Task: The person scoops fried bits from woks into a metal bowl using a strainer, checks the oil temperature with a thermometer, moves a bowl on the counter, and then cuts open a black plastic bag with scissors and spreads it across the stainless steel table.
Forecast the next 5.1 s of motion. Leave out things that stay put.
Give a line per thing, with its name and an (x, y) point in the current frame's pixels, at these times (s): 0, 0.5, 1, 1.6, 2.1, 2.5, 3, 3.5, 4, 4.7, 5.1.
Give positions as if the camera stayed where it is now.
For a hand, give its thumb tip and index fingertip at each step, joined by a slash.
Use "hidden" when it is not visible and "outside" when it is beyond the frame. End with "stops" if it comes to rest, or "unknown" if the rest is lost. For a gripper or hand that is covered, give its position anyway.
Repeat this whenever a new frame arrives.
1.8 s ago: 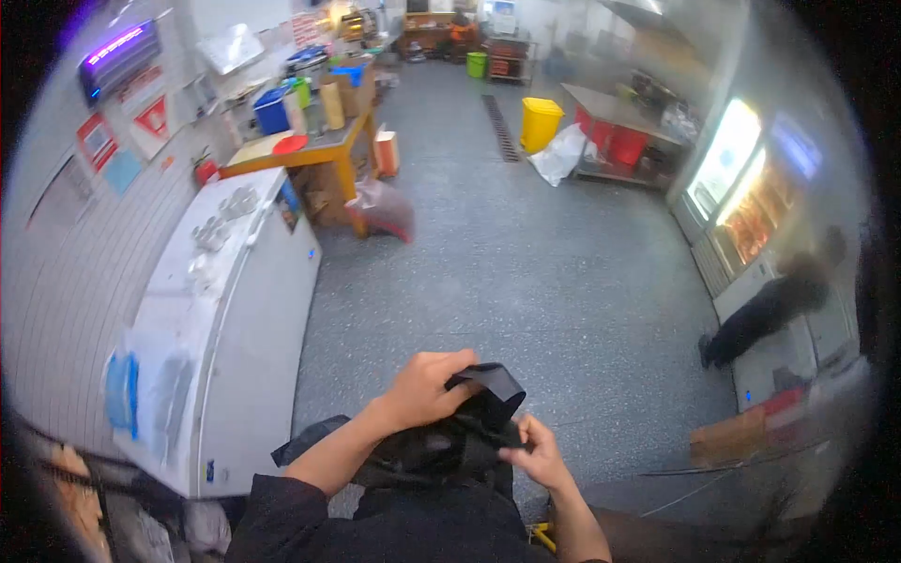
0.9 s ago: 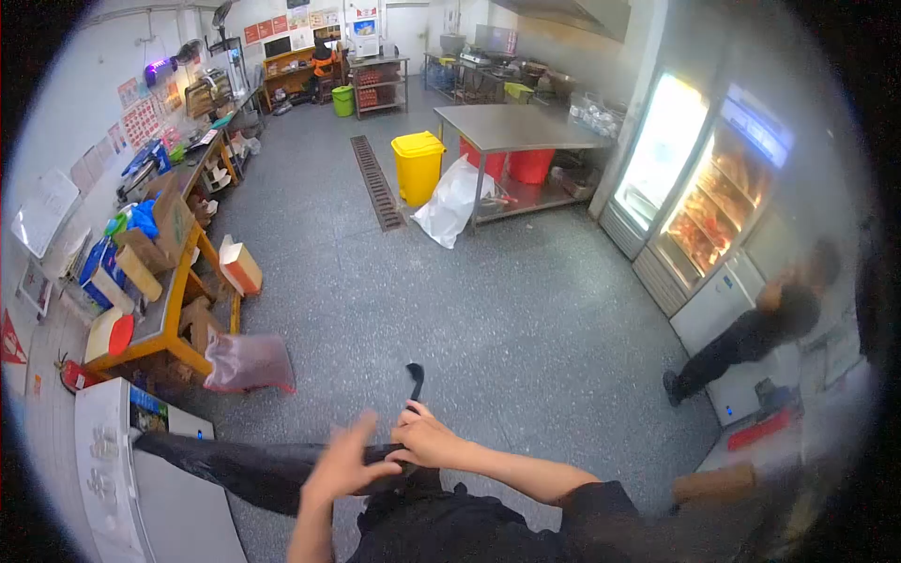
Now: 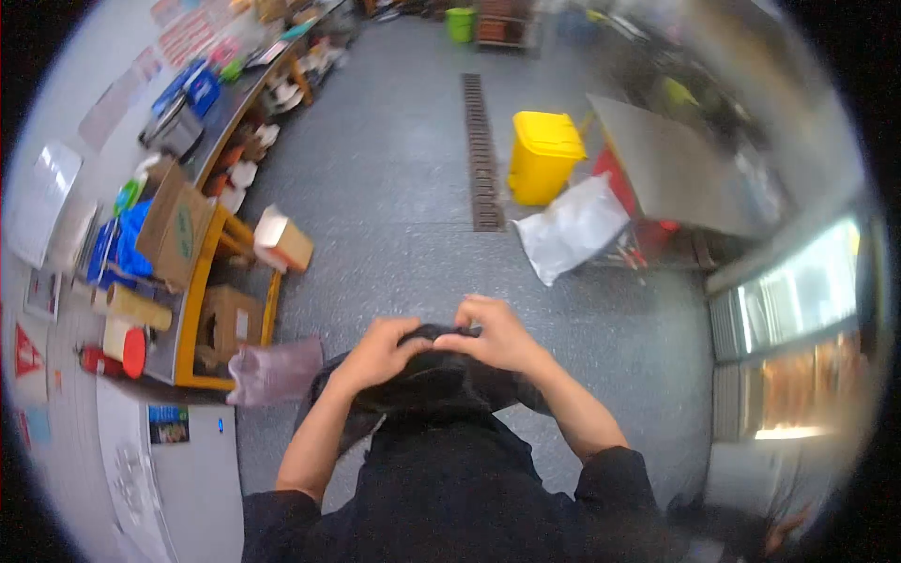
black plastic bag: (429, 380) (364, 193) (358, 122) (303, 92) (247, 98) (216, 116) (205, 131) (208, 129) (221, 123) (283, 100) (285, 95)
green-and-black handled scissors: hidden (192, 159) (192, 159) (192, 159) (192, 159) (192, 159) (206, 146) (218, 136) (211, 130) (259, 109) (259, 104)
left hand: (425, 348)/(422, 329) (378, 156)/(364, 160) (351, 110)/(349, 109) (285, 102)/(280, 100) (231, 113)/(230, 116) (215, 121)/(214, 122) (212, 130)/(210, 131) (218, 125)/(214, 127) (231, 116)/(228, 119) (264, 100)/(262, 101) (268, 95)/(265, 95)
right hand: (444, 342)/(459, 334) (388, 158)/(393, 162) (373, 98)/(379, 95) (297, 86)/(293, 85) (228, 112)/(231, 114) (200, 165)/(197, 166) (204, 147)/(203, 147) (217, 134)/(218, 134) (219, 120)/(214, 124) (255, 93)/(257, 97) (255, 86)/(258, 92)

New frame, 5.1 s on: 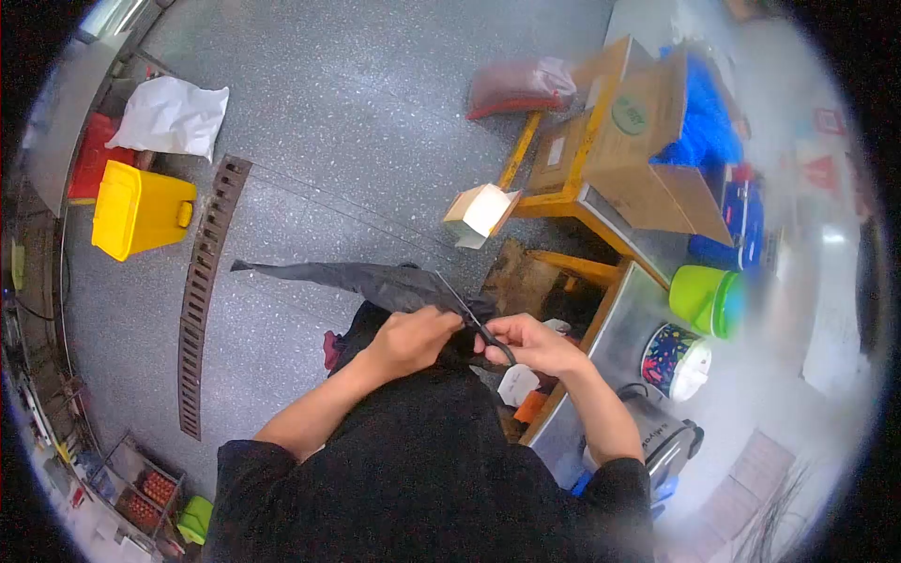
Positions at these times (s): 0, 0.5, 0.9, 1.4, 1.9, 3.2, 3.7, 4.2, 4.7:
black plastic bag: (394, 291) (476, 328) (535, 361) (582, 380) (605, 410) (570, 409) (485, 358) (304, 309) (397, 140)
green-and-black handled scissors: (477, 322) (508, 355) (536, 377) (565, 404) (573, 409) hidden (606, 455) hidden hidden
left hand: (447, 330)/(457, 318) (476, 347)/(487, 341) (512, 366)/(522, 362) (562, 391)/(575, 384) (594, 410)/(601, 411) (546, 389)/(556, 385) (408, 318)/(406, 308) (117, 338)/(95, 335) (338, 101)/(334, 107)
right hand: (487, 358)/(478, 354) (528, 390)/(515, 386) (566, 419)/(550, 412) (587, 439)/(580, 431) (599, 455)/(583, 437) (582, 401)/(587, 399) (574, 319)/(561, 331) (658, 227)/(647, 221) (508, 76)/(531, 33)

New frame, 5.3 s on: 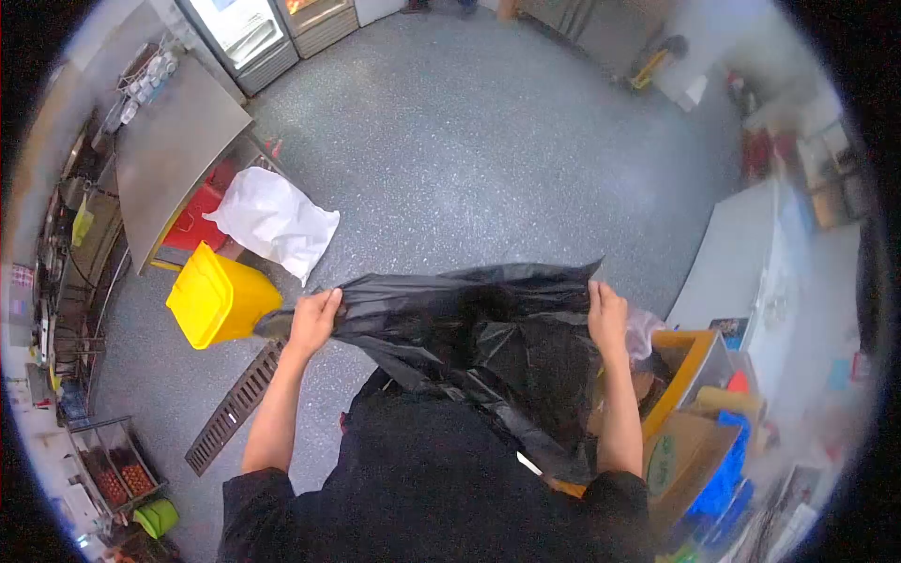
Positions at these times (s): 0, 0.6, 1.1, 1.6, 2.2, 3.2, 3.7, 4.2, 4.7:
black plastic bag: (472, 338) (459, 115) (465, 27) outside outside outside outside outside (184, 21)
left hand: (345, 294)/(339, 309) (406, 94)/(388, 71) (448, 8)/(445, 12) outside outside outside (240, 2)/(236, 1) (198, 31)/(197, 34) (71, 75)/(65, 88)
right hand: (586, 283)/(589, 296) (606, 44)/(613, 64) (484, 20)/outside (431, 1)/outside outside outside outside outside (241, 25)/(222, 24)

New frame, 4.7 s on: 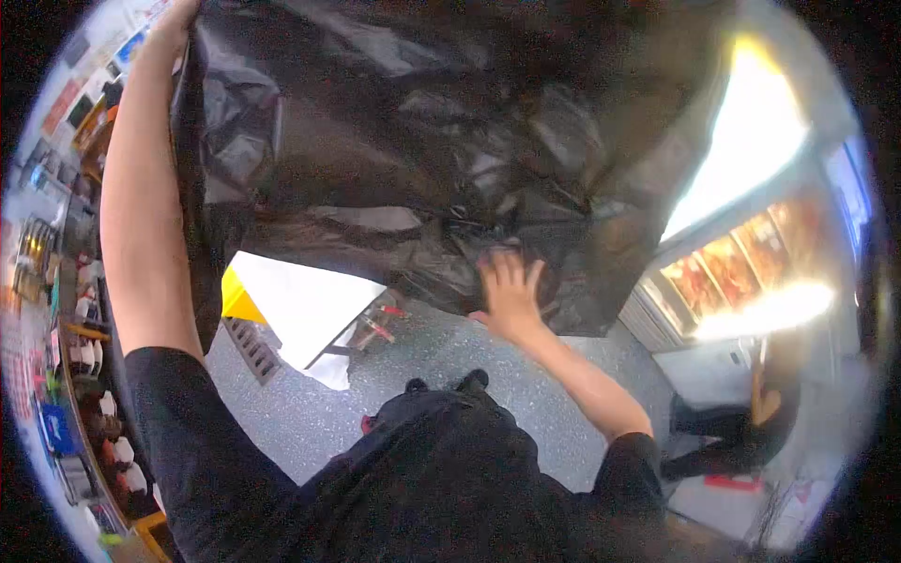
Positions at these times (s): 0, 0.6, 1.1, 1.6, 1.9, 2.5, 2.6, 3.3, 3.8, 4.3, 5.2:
black plastic bag: (450, 162) (387, 242) (393, 266) (333, 278) (291, 297) (344, 313) (354, 315) (569, 313) (564, 288) (431, 177) (392, 149)
left hand: (200, 3)/(194, 10) (315, 303)/(302, 281) (294, 228)/(264, 227) (332, 225)/(329, 218) (281, 271)/(281, 261) (360, 324)/(358, 328) (360, 329)/(359, 337) (134, 273)/(138, 281) (136, 303)/(139, 317) (153, 200)/(156, 203) (336, 199)/(327, 215)
right hand: (477, 314)/(484, 260) (426, 317)/(417, 305) (463, 385)/(445, 372) (372, 218)/(367, 182) (372, 254)/(359, 244) (382, 331)/(404, 337) (431, 338)/(449, 344) (743, 278)/(740, 279) (729, 240)/(726, 243) (589, 28)/(599, 21) (369, 169)/(360, 158)

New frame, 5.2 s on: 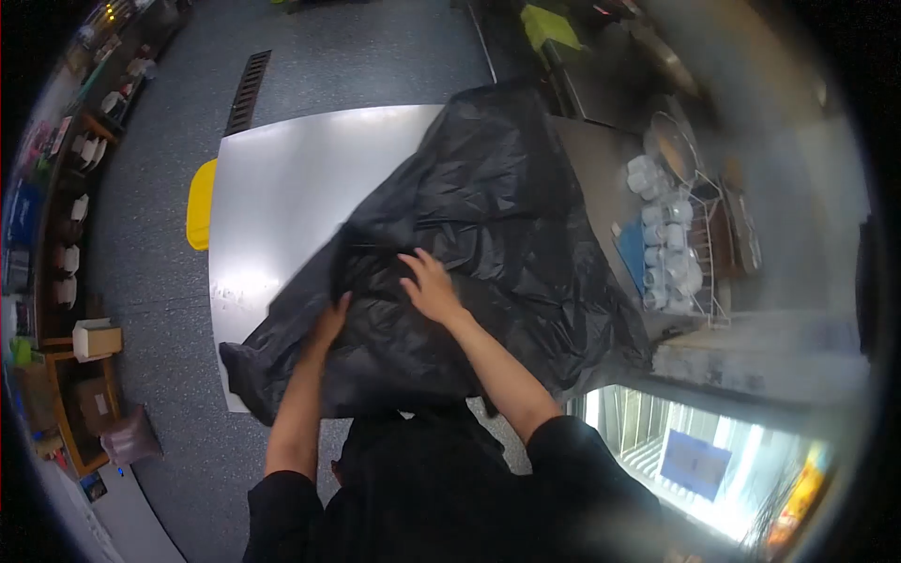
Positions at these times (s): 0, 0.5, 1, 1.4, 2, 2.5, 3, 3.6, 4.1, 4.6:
black plastic bag: (458, 274) (456, 246) (451, 232) (451, 226) (433, 227) (410, 226) (367, 225) (421, 255) (416, 255) (382, 262)
left hand: (349, 292)/(332, 289) (326, 182)/(301, 175) (333, 217)/(308, 205) (287, 262)/(264, 256) (376, 175)/(366, 151) (276, 136)/(263, 126) (269, 245)/(250, 232) (275, 352)/(249, 342) (298, 381)/(268, 370) (289, 383)/(260, 368)
right hand: (411, 285)/(412, 258) (558, 270)/(572, 255) (565, 216)/(577, 199) (572, 211)/(585, 196) (494, 193)/(502, 172) (480, 188)/(489, 167) (475, 189)/(483, 168) (562, 311)/(584, 303) unknown

